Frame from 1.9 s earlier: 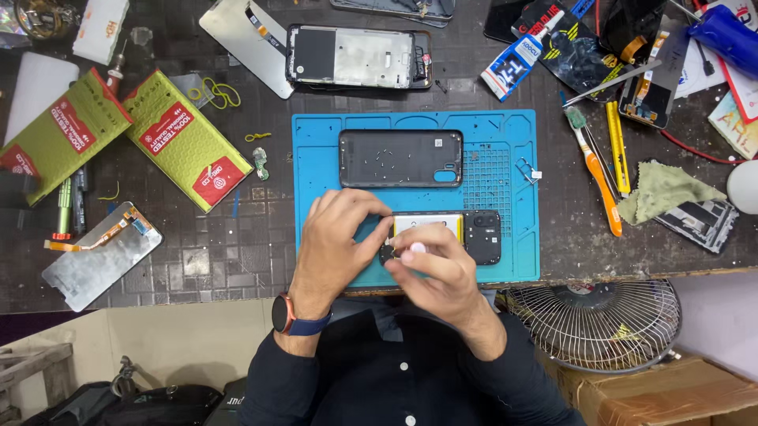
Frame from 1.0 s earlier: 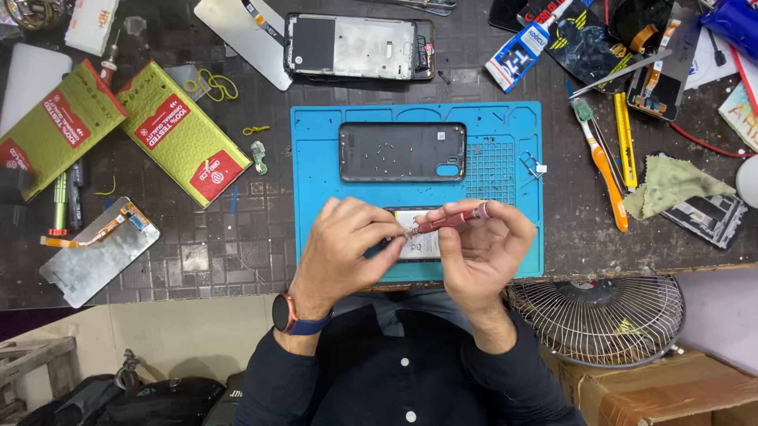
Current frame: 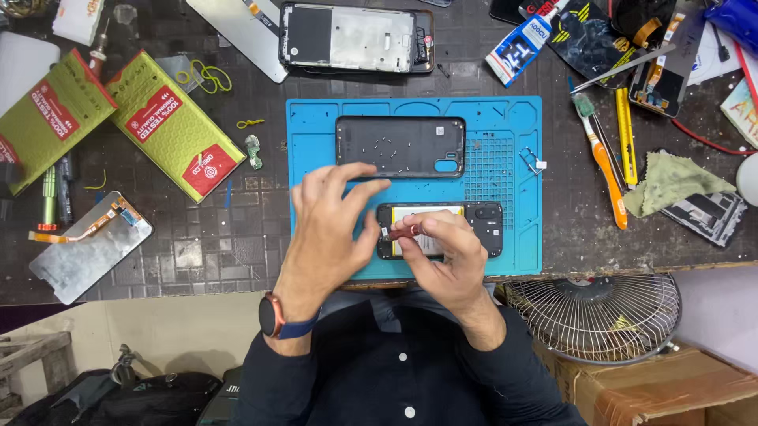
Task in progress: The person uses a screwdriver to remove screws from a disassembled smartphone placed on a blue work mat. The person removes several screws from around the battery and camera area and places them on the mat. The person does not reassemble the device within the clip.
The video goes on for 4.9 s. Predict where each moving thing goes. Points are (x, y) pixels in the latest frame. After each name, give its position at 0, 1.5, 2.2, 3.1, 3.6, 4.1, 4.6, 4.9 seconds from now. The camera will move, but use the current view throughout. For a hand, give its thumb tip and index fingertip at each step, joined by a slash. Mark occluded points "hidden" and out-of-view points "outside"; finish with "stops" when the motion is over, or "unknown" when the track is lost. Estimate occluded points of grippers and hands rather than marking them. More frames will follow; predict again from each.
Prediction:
pink precision screwdriver: (406, 232) (386, 239) (389, 232) (399, 232) (433, 210) (452, 205) (457, 201) (479, 192)
left hand: (370, 217)/(384, 181) (390, 265)/(387, 202) (389, 264)/(388, 204) (392, 268)/(392, 207) (384, 247)/(386, 220) (384, 241)/(374, 239) (389, 227)/(376, 234) (374, 152)/(362, 153)
right hand: (401, 238)/(428, 219) (383, 242)/(388, 230) (385, 238)/(397, 222) (388, 237)/(407, 225) (442, 210)/(476, 197) (457, 204)/(494, 195) (466, 199)/(503, 183) (481, 191)/(519, 167)

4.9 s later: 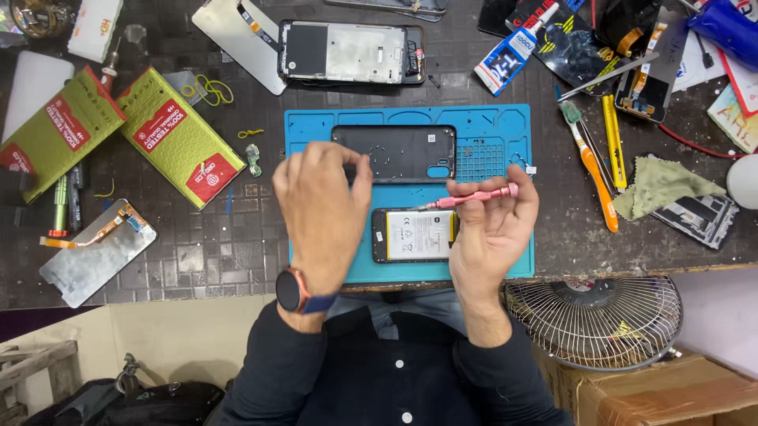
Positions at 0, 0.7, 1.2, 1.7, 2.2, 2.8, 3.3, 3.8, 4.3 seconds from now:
pink precision screwdriver: (469, 198) (408, 232) (399, 240) (386, 260) (377, 267) (377, 267) (382, 265) (378, 266) (386, 261)
left hand: (366, 162)/(354, 163) (370, 254)/(384, 202) (370, 269)/(387, 209) (374, 270)/(389, 208) (376, 275)/(388, 210) (379, 275)/(373, 187) (375, 271)/(364, 181) stops
right hand: (470, 197)/(507, 173) (394, 243)/(426, 204) (386, 247)/(416, 219) (382, 271)/(388, 260) (369, 283)/(371, 274) (366, 282)/(369, 270) (369, 282)/(385, 267) (371, 288)/(375, 274) (374, 276)/(389, 261)

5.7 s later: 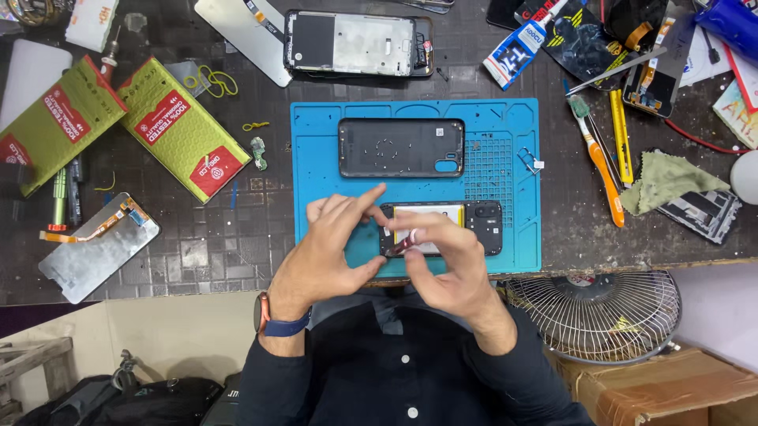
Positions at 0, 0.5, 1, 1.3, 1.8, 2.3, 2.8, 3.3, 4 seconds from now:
pink precision screwdriver: (405, 243) (420, 230) (496, 218) (564, 222) (591, 220) (596, 214) (589, 201) (564, 186) (559, 191)
opened smartphone with exposed battery: (439, 228) (439, 228) (439, 228) (439, 228) (439, 228) (439, 228) (439, 228) (441, 228) (412, 198)
left hand: (380, 266)/(383, 186) (383, 264)/(392, 196) (385, 259)/(397, 238) (385, 255)/(394, 229) (385, 148)/(388, 98) (391, 145)/(402, 106) (454, 226)/(455, 189) (441, 263)/(442, 198) (435, 211)/(454, 192)
right hand: (406, 251)/(420, 229) (421, 232)/(448, 207) (500, 217)/(545, 209) (578, 226)/(641, 215) (606, 224)/(635, 233) (624, 232)/(633, 233) (587, 218)/(610, 224) (571, 214)/(584, 208) (630, 163)/(641, 162)

